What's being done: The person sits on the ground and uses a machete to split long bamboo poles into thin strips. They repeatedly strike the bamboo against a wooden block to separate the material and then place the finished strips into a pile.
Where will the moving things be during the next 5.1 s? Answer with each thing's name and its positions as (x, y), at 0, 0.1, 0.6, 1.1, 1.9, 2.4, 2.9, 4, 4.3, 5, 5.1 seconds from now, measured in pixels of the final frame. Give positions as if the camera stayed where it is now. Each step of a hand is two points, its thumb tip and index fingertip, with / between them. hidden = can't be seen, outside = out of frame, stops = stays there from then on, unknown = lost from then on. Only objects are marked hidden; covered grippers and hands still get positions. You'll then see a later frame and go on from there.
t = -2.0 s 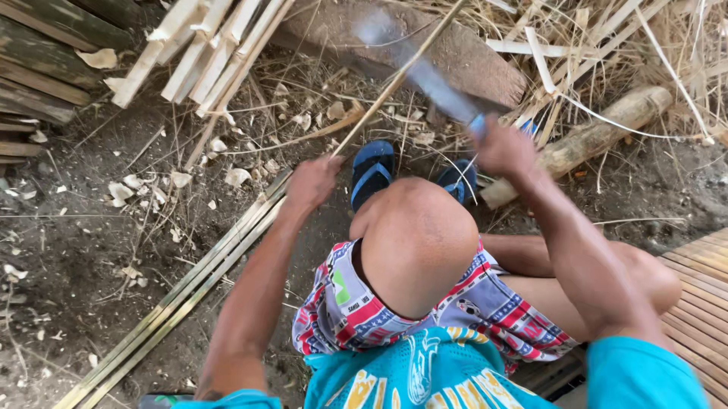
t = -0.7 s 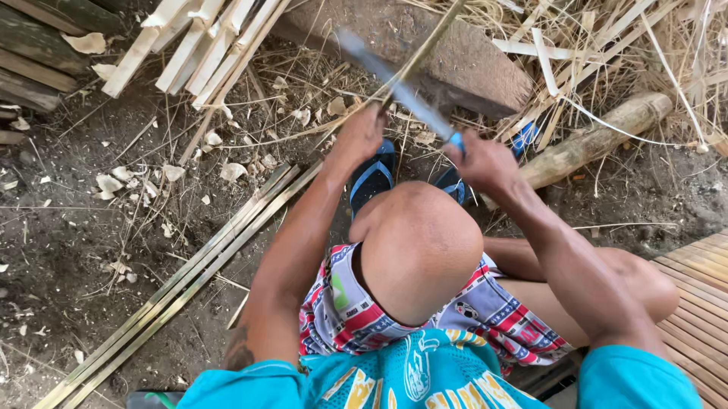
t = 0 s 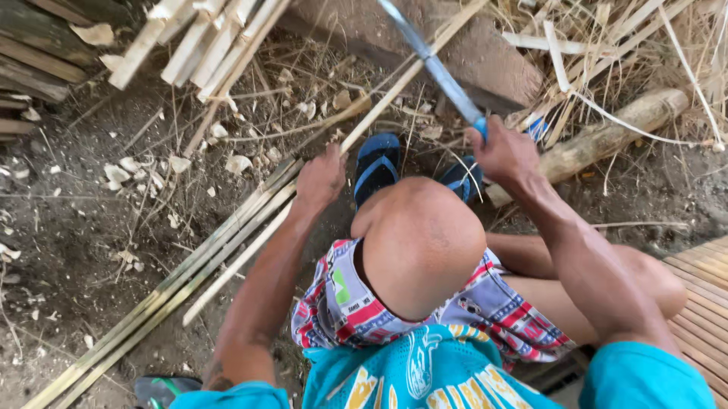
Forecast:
machete with blue handle: (439, 75) (402, 143) (385, 142) (509, 46) (484, 56) (436, 97) (571, 52) (388, 131) (559, 42) (513, 46) (561, 38)
thin bamboo strip: (339, 153) (340, 156) (340, 156) (319, 176) (326, 165) (391, 119) (310, 174) (341, 152) (318, 173) (312, 173) (313, 170)
left hand: (345, 161)/(335, 157) (341, 160)/(331, 155) (358, 149)/(358, 147) (333, 165)/(326, 157) (332, 173)/(328, 157) (397, 111)/(401, 101) (323, 168)/(321, 164) (362, 142)/(358, 134) (354, 160)/(343, 145) (328, 164)/(322, 160) (331, 166)/(324, 161)
right hand: (469, 133)/(488, 136) (455, 177)/(468, 150) (444, 170)/(463, 161) (523, 103)/(543, 115) (505, 117)/(525, 121) (486, 145)/(509, 144) (569, 89)/(587, 102) (449, 168)/(465, 161) (550, 89)/(563, 107) (533, 108)/(548, 118) (556, 90)/(569, 106)

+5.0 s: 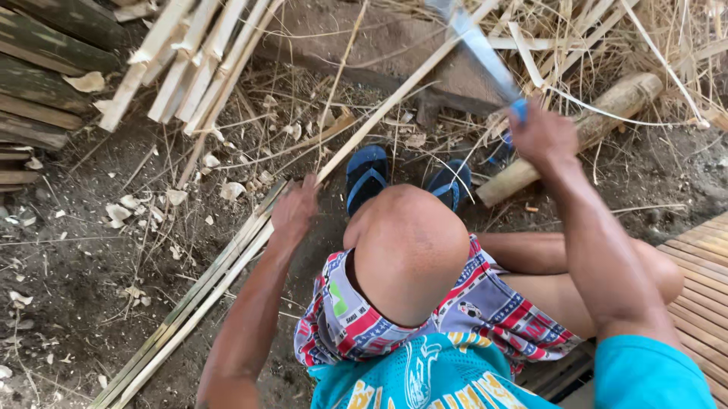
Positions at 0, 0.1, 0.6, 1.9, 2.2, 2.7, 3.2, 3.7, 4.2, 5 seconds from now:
machete with blue handle: (483, 55) (527, 43) (399, 109) (499, 63) (387, 129) (451, 73) (532, 58) (509, 50) (518, 54) (410, 93)
thin bamboo strip: (305, 193) (305, 190) (335, 187) (316, 201) (327, 191) (309, 207) (305, 212) (304, 209) (309, 215) (320, 207)
left hand: (319, 183)/(314, 180) (322, 185)/(316, 181) (360, 163)/(352, 170) (346, 178)/(330, 162) (362, 149)/(353, 147) (339, 176)/(329, 181) (323, 192)/(314, 197) (324, 184)/(327, 188) (325, 189)/(325, 211) (343, 180)/(337, 200)
right hand: (510, 110)/(527, 118) (529, 91)/(545, 105) (435, 162)/(457, 159) (512, 120)/(524, 125) (430, 173)/(450, 166) (476, 144)/(493, 139) (542, 104)/(548, 115) (507, 97)/(525, 106) (516, 94)/(524, 112) (448, 137)/(468, 136)

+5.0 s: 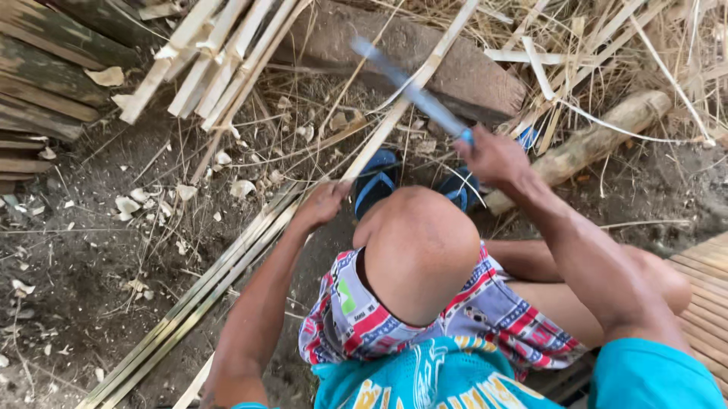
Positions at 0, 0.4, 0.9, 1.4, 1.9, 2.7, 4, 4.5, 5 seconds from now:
machete with blue handle: (421, 98) (441, 90) (462, 78) (452, 72) (485, 74) (476, 68) (367, 99) stops
thin bamboo strip: (324, 207) (321, 207) (305, 217) (299, 214) (296, 213) (294, 213) (179, 307) stops
bunch of bamboo shavings: hidden hidden (322, 136) (322, 136) (322, 136) (322, 136) (322, 136) (289, 105) (316, 117)
left hand: (349, 181)/(342, 200) (343, 183)/(340, 200) (336, 182)/(330, 191) (340, 177)/(333, 185) (325, 186)/(325, 174) (363, 163)/(351, 136) (317, 128)/(267, 91) (294, 101)/(263, 75) (305, 123)/(295, 104)
right hand: (457, 142)/(475, 142) (474, 141)/(491, 141) (488, 134)/(506, 132) (473, 124)/(496, 130) (503, 128)/(515, 137) (490, 115)/(501, 126) (400, 148)/(420, 146) stops

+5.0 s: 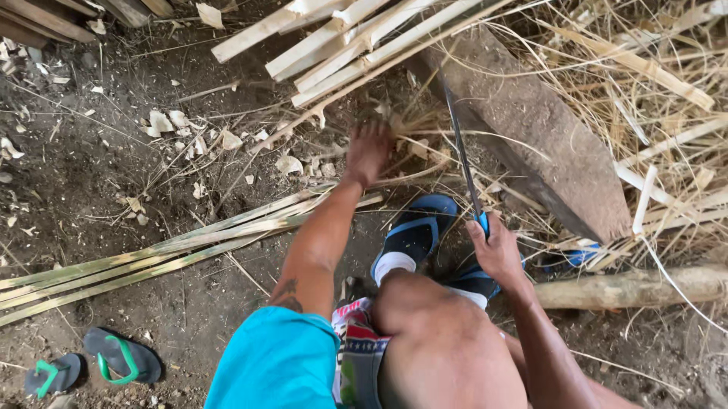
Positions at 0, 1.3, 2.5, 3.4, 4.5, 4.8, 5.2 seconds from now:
machete with blue handle: (463, 159) (624, 281) (590, 242) (532, 177) (614, 225) (590, 219) (493, 205)
wide pale bamboo slat: hidden hidden hidden (461, 32) (630, 130) (600, 143) (559, 163)
bunch of bamboo shavings: (398, 134) (702, 135) hidden hidden hidden hidden hidden
left hand: (387, 140)/(388, 117) (706, 151)/(700, 147) outside (381, 115)/(381, 77) (487, 178)/(473, 172) (469, 186)/(460, 192) (456, 206)/(450, 218)
right hand: (469, 223)/(485, 229) (551, 319)/(539, 317) (558, 289)/(548, 293) (504, 245)/(512, 250) (542, 280)/(536, 286) (536, 283)/(541, 284) (518, 273)/(532, 275)

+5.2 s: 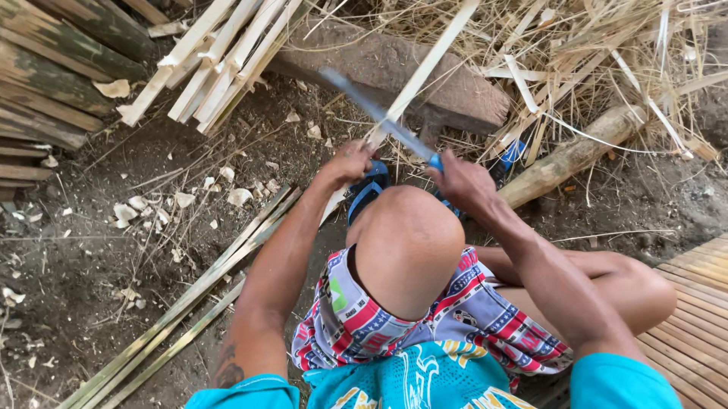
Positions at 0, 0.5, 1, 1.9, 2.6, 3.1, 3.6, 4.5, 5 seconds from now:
machete with blue handle: (389, 125) (381, 152) (394, 126) (434, 73) (423, 75) (415, 89) (413, 88) (461, 64) (367, 144)
wide pale bamboo slat: (423, 73) (413, 100) (405, 109) (372, 116) (372, 131) (361, 138) (358, 149) (337, 165) (329, 187)
left hand: (371, 147)/(374, 160) (354, 169)/(356, 182) (358, 162)/(359, 175) (351, 163)/(331, 157) (350, 186)/(333, 182) (338, 197)/(322, 189) (348, 173)/(331, 167) (345, 176)/(334, 178) (344, 170)/(337, 160)
right hand: (435, 166)/(451, 165) (451, 164)/(469, 156) (433, 169)/(452, 167) (452, 123)/(476, 114) (452, 133)/(469, 132) (450, 138)/(469, 131) (457, 128)/(476, 128) (482, 124)/(502, 125) (431, 168)/(448, 160)

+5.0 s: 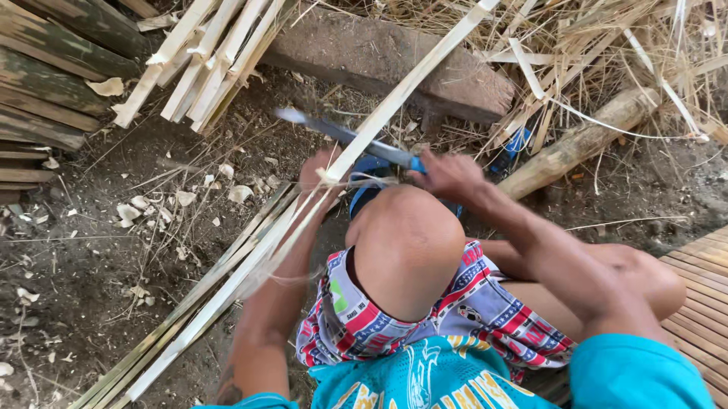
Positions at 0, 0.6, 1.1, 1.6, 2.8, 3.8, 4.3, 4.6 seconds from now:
machete with blue handle: (358, 142) (421, 72) (366, 140) (462, 61) (443, 71) (438, 59) (382, 139) (376, 151)
wide pale bamboo slat: (322, 187) (303, 192) (316, 191) (295, 212) (302, 210) (303, 192) (301, 204) (297, 212)
left hand: (336, 169)/(329, 160) (339, 168)/(335, 161) (337, 181)/(331, 171) (306, 202)/(295, 189) (332, 197)/(315, 192) (334, 184)/(328, 168) (320, 186)/(317, 169) (317, 185)/(315, 177)
right hand: (424, 164)/(441, 155) (446, 143)/(462, 139) (443, 153)/(451, 145) (487, 116)/(509, 112) (478, 111)/(498, 109) (467, 123)/(486, 120) (454, 151)/(468, 147) (465, 134)/(488, 121)

